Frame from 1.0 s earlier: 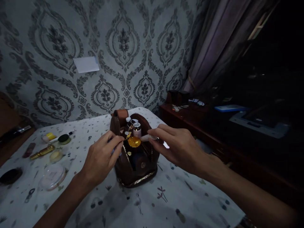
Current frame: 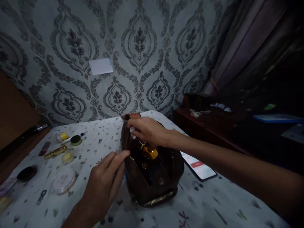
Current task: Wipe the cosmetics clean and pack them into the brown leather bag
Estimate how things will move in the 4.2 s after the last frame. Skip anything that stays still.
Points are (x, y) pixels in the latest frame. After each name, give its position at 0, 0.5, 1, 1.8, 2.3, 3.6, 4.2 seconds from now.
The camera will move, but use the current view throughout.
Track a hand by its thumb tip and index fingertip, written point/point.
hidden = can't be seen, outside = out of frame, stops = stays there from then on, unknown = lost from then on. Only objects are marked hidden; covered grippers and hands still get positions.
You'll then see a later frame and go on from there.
right hand: (133, 131)/(130, 129) (135, 131)/(133, 131) (138, 134)/(134, 132) (136, 136)/(134, 134) (140, 137)/(134, 139) (140, 135)/(135, 135) (139, 130)/(137, 132)

